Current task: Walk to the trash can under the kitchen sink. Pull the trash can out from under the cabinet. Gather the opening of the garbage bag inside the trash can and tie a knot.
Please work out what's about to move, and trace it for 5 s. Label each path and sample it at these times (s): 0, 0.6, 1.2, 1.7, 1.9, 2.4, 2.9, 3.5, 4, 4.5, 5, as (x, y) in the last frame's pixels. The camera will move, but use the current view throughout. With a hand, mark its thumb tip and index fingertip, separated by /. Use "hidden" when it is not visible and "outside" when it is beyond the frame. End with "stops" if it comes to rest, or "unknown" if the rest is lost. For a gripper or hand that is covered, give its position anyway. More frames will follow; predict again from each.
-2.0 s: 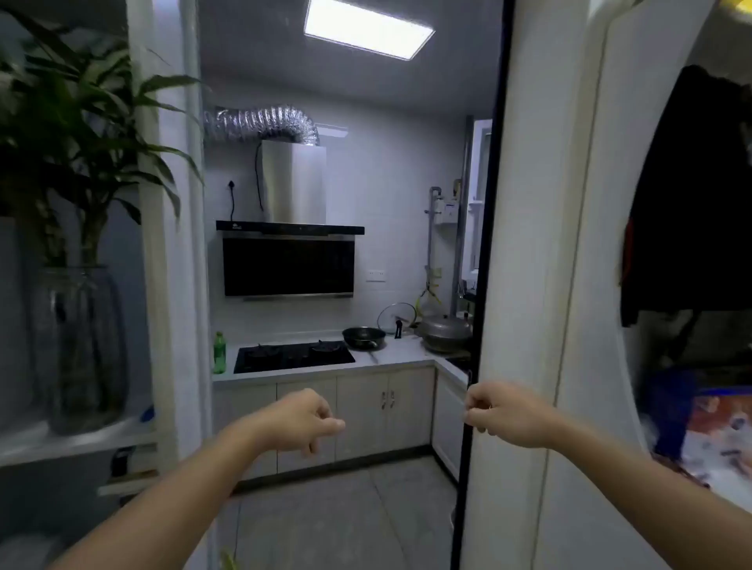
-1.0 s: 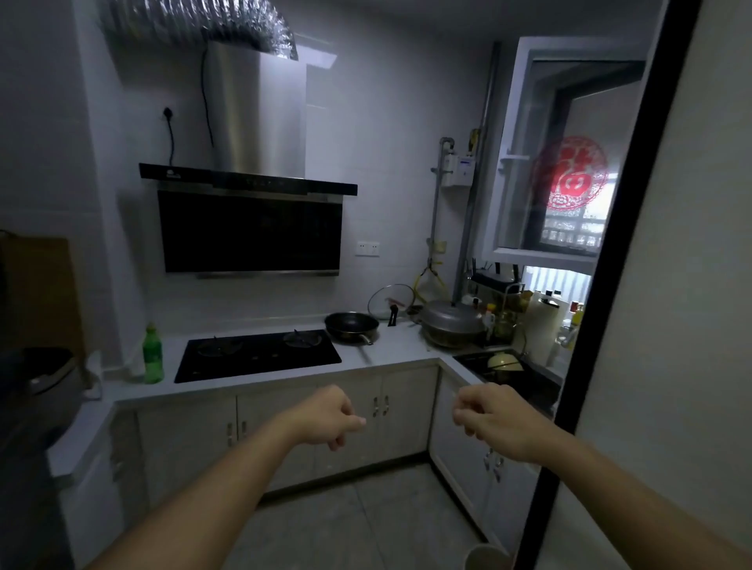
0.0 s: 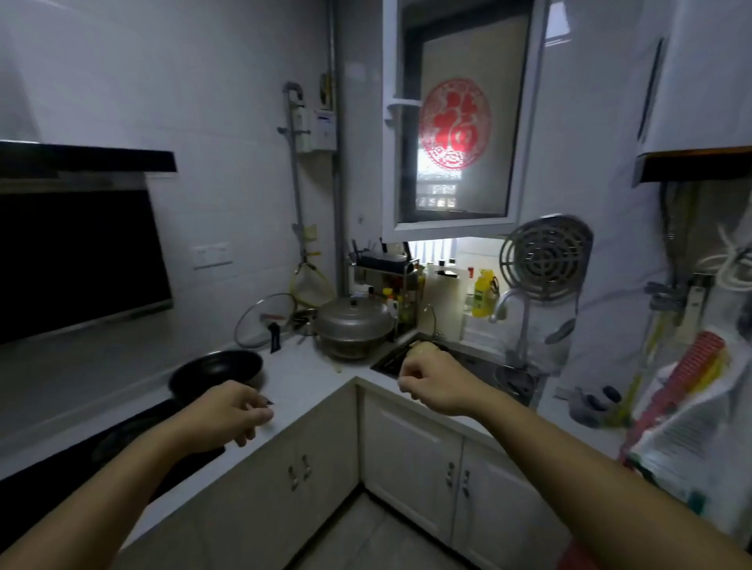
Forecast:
left hand: (271, 411)/(268, 424) (367, 383)/(365, 390) (425, 396)/(424, 402) (439, 411)/(436, 417) (446, 429)/(442, 435) (459, 512)/(454, 513) outside outside outside outside outside
right hand: (400, 378)/(403, 393) (455, 383)/(459, 394) (466, 410)/(463, 417) (471, 441)/(471, 447) (477, 470)/(478, 473) (490, 569)/outside outside outside outside outside outside

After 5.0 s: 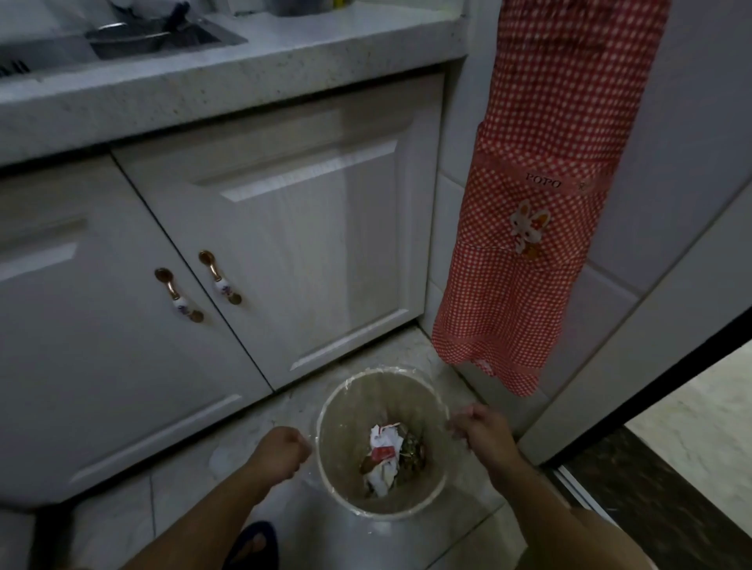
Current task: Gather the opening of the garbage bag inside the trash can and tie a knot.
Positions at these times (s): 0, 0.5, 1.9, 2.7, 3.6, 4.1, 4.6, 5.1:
clear plastic garbage bag with trash: (385, 449) (381, 440) (373, 452) (379, 460) stops
left hand: (304, 448)/(311, 455) (310, 427)/(319, 427) (368, 398)/(394, 386) (403, 433)/(383, 416) (282, 432)/(286, 425) (314, 424)/(304, 437) (278, 432)/(287, 440) (325, 396)/(329, 408)
right hand: (453, 422)/(455, 427) (416, 422)/(423, 427) (354, 402)/(349, 393) (386, 409)/(391, 417) (455, 417)/(453, 420) (464, 393)/(476, 405) (475, 424)/(485, 427) (420, 397)/(416, 403)

